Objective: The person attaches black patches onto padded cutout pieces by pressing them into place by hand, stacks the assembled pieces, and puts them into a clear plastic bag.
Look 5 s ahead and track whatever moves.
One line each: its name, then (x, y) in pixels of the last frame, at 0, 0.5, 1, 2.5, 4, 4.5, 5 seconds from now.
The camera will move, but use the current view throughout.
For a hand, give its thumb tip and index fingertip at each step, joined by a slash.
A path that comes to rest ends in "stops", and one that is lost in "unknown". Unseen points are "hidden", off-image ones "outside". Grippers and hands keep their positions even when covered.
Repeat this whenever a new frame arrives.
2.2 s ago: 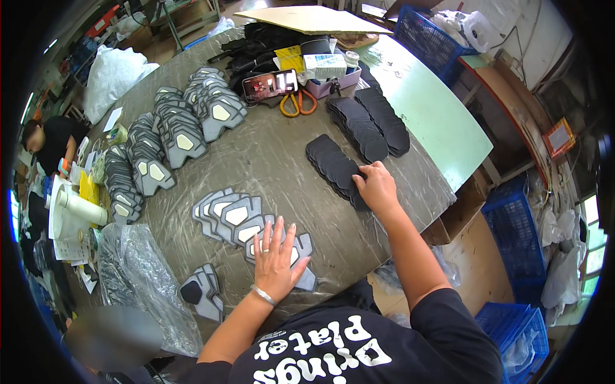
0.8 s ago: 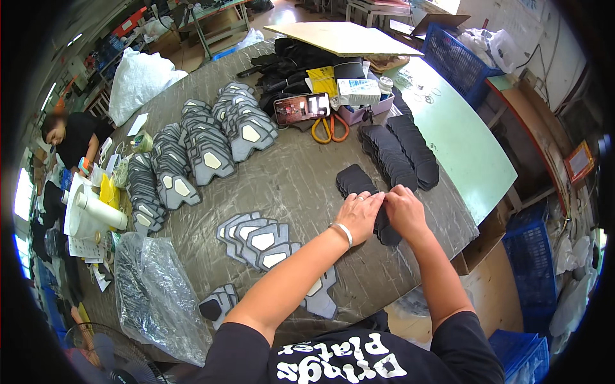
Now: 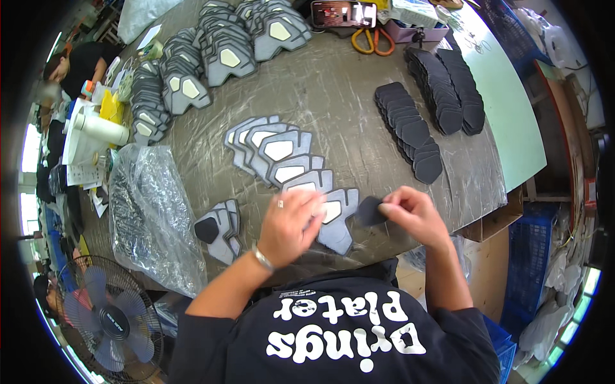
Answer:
black patch: (371, 211) (332, 215) (333, 214) (330, 211) hidden (343, 222) (335, 217)
left hand: (319, 211)/(324, 194) (321, 248)/(320, 232) (323, 249)/(322, 233) (326, 252)/(327, 223) (330, 249)/(331, 229) (329, 251)/(321, 223) (330, 252)/(318, 218)
right hand: (386, 203)/(392, 208) (335, 208)/(355, 205) (334, 208)/(354, 202) (345, 247)/(334, 217) (349, 224)/(347, 218) (351, 215)/(350, 178) (338, 215)/(320, 168)

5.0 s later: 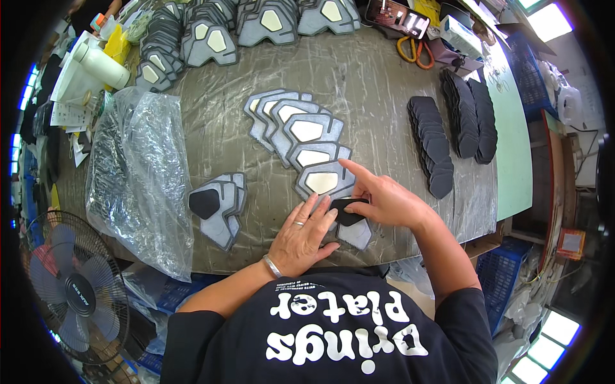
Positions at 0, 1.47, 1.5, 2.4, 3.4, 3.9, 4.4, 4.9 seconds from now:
grey padded cutout piece: (353, 220) (353, 220) (353, 220) (353, 220) (228, 214) (220, 215) stops
grey padded cutout piece: (323, 183) (323, 183) (323, 183) (323, 183) (323, 183) (323, 183) (332, 207) (331, 207)
black patch: (348, 211) (346, 208) (345, 207) (341, 203) (219, 209) stops
black patch: hidden hidden hidden hidden hidden (428, 159) (347, 201) (331, 198)
left hand: (333, 246)/(332, 209) (331, 243)/(337, 210) (331, 243)/(337, 211) (327, 246)/(334, 213) (225, 207)/(217, 181) (302, 215)/(300, 184) (321, 228)/(314, 194) (319, 230)/(313, 213)
right hand: (353, 210)/(344, 159) (356, 204)/(365, 206) (357, 204)/(366, 205) (343, 250)/(347, 217) (435, 159)/(444, 148) (424, 169)/(429, 168) (364, 193)/(365, 202) (346, 187)/(350, 199)

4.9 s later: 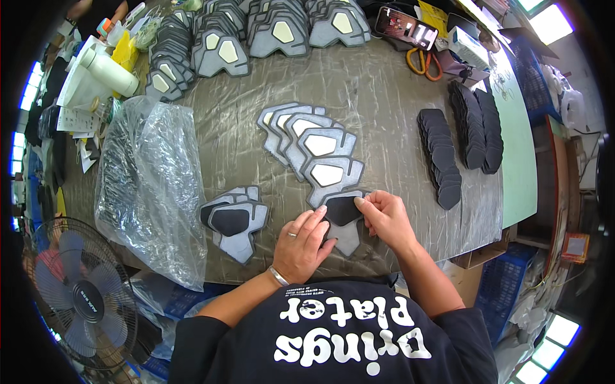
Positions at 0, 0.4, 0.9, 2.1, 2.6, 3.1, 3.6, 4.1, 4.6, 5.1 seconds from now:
grey padded cutout piece: (343, 220) (343, 220) (343, 220) (343, 220) (343, 220) (297, 235) (235, 221) stops
black patch: (343, 210) (343, 210) (342, 210) (342, 209) (342, 209) (293, 226) (229, 213) stops
black patch: hidden hidden hidden hidden hidden hidden hidden hidden (438, 158) (479, 157)
left hand: (330, 240)/(326, 224) (330, 240)/(327, 226) (334, 238)/(339, 216) (321, 246)/(321, 217) (323, 243)/(324, 212) (279, 221)/(282, 203) (295, 214)/(296, 187) (312, 220)/(314, 196) (315, 221)/(317, 196) (323, 222)/(324, 197)
right hand: (357, 199)/(361, 210) (356, 201)/(361, 211) (354, 203)/(365, 208) (352, 236)/(346, 221) (353, 228)/(355, 207) (340, 216)/(340, 198) (443, 156)/(448, 152) (442, 158)/(449, 143) (430, 161)/(440, 149) (488, 167)/(481, 165)

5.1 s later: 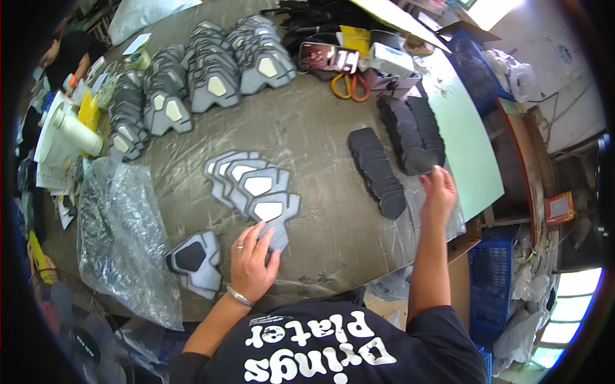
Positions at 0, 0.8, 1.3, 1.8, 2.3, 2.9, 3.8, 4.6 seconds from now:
grey padded cutout piece: (272, 217) (274, 216) (297, 247) (299, 247) (299, 247) (299, 247) (299, 247) (207, 262)
grey padded cutout piece: (260, 187) (264, 185) (279, 217) (279, 217) (279, 217) (279, 217) (279, 217) (292, 233)
black patch: (420, 161) (311, 210) (317, 232) (298, 242) (297, 242) (298, 239) (293, 238) (203, 255)
left hand: (278, 253)/(273, 230) (280, 228)/(262, 202) (299, 271)/(290, 246) (292, 274)/(283, 255) (291, 274)/(286, 254) (297, 267)/(292, 242) (293, 273)/(288, 243) (220, 241)/(206, 211)
right hand: (432, 168)/(424, 168) (321, 213)/(326, 217) (329, 228)/(331, 236) (307, 239)/(316, 245) (308, 238)/(316, 242) (308, 243)/(316, 236) (310, 250)/(307, 229) (289, 248)/(282, 214)

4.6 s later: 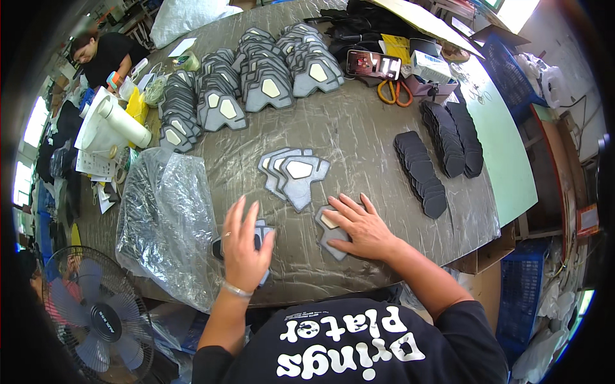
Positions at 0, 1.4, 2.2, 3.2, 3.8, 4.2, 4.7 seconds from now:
grey padded cutout piece: (335, 228) (342, 237) (346, 249) stops
grey padded cutout piece: (302, 178) (326, 201) stops
grey padded cutout piece: (282, 168) (302, 192) stops
grey padded cutout piece: (268, 165) (285, 187) stops
black patch: hidden (423, 171) (349, 242) (346, 242) stops
left hand: (266, 231)/(255, 201) (344, 232)/(330, 200) (342, 270)/(331, 245) (337, 265)/(341, 244) (333, 274)/(336, 245) (334, 278)/(335, 249) (320, 271)/(302, 241)
right hand: (331, 243)/(326, 210) (423, 173)/(425, 171) (362, 232)/(366, 239) (357, 235)/(364, 240) (352, 279)/(347, 244) (357, 273)/(348, 249) (358, 247)/(361, 226)

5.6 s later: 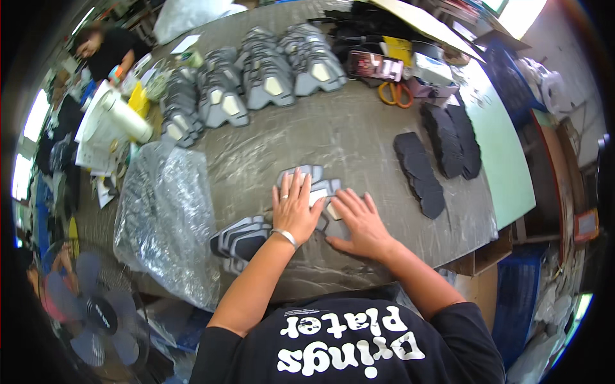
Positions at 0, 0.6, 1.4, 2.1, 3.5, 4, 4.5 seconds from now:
grey padded cutout piece: (337, 216) (347, 236) stops
black patch: hidden hidden (408, 168) (433, 168) (349, 229) stops
left hand: (321, 202)/(306, 174) (374, 211)/(379, 178) (388, 174)/(401, 152) (395, 176)/(404, 156) (337, 261)/(337, 246) (338, 260)/(338, 245) (340, 253)/(343, 229)
right hand: (331, 239)/(334, 198) (419, 167)/(429, 155) (398, 172)/(408, 166) (438, 167)/(434, 170) (361, 221)/(366, 230) (360, 220)/(366, 228) (363, 223)/(372, 223)

